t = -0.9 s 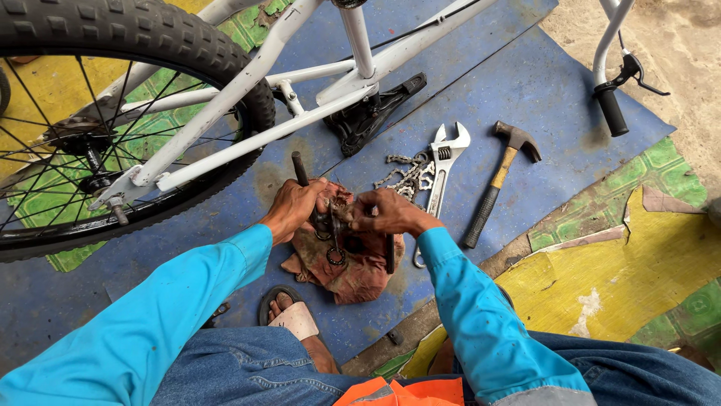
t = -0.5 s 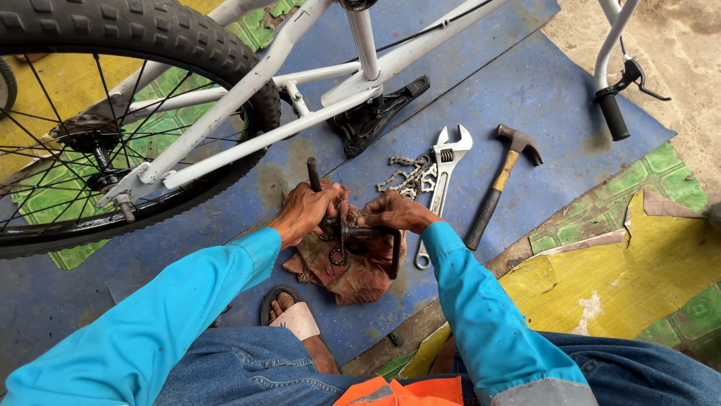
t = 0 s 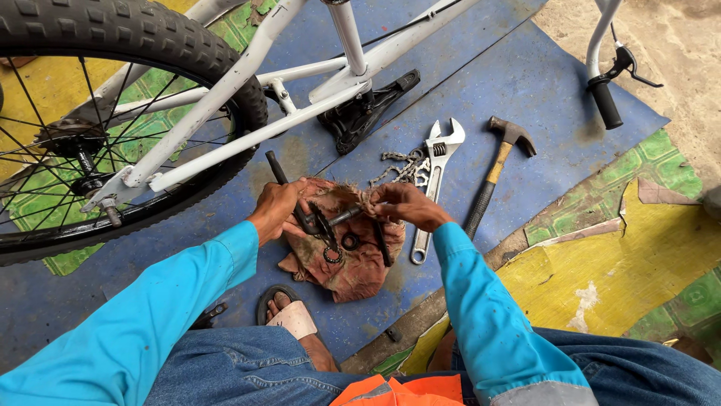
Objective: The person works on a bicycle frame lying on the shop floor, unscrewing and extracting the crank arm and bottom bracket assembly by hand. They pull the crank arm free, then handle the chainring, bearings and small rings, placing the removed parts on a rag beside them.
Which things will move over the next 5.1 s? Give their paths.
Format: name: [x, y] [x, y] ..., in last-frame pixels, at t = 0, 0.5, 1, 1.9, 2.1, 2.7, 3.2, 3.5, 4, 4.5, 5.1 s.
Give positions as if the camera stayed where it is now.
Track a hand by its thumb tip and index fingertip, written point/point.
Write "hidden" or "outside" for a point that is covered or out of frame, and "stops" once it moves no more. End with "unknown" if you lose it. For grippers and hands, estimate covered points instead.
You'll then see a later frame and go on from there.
black one-piece crank with chainring: [330, 223] [333, 224] [323, 216] [322, 205] [321, 200] [315, 194] [321, 205] [324, 212] [320, 201] stops
left hand: [303, 177]/[306, 205] [310, 184]/[309, 205] [297, 176]/[297, 195] [296, 161]/[294, 188] [289, 154]/[288, 177] [283, 150]/[285, 177] [304, 162]/[299, 190] [308, 167]/[302, 195] [296, 158]/[294, 183] [299, 164]/[297, 181] [304, 158]/[298, 183]
right hand: [376, 211]/[373, 202] [364, 214]/[365, 202] [384, 210]/[385, 211] [361, 215]/[366, 209] [364, 219]/[369, 211] [376, 202]/[376, 212] [378, 191]/[373, 209] [377, 191]/[373, 209] [370, 221]/[366, 214] [375, 198]/[368, 194] [356, 215]/[362, 203]

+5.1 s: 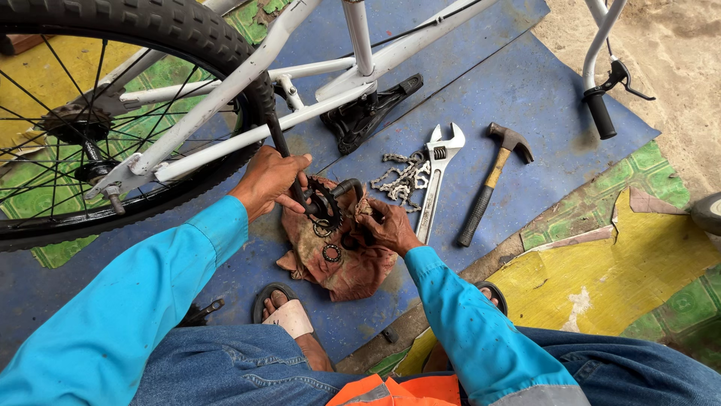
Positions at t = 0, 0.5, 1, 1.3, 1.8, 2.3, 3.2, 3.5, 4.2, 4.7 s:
black one-piece crank with chainring: [328, 201] [325, 191] [321, 186] [324, 187] [331, 177] [337, 182] [377, 236] [389, 237] stops
left hand: [309, 155]/[302, 180] [306, 145]/[300, 174] [308, 140]/[301, 163] [321, 152]/[304, 175] [318, 147]/[311, 172] [290, 152]/[299, 167] [367, 181]/[363, 194] [386, 181]/[377, 194] stops
right hand: [356, 215]/[363, 203] [367, 226]/[372, 217] [376, 219]/[377, 224] [388, 195]/[388, 176] [376, 187]/[378, 185] [387, 190]/[396, 196] [391, 287]/[396, 295] [391, 288]/[396, 293] [385, 294]/[415, 292] [392, 264]/[424, 254]

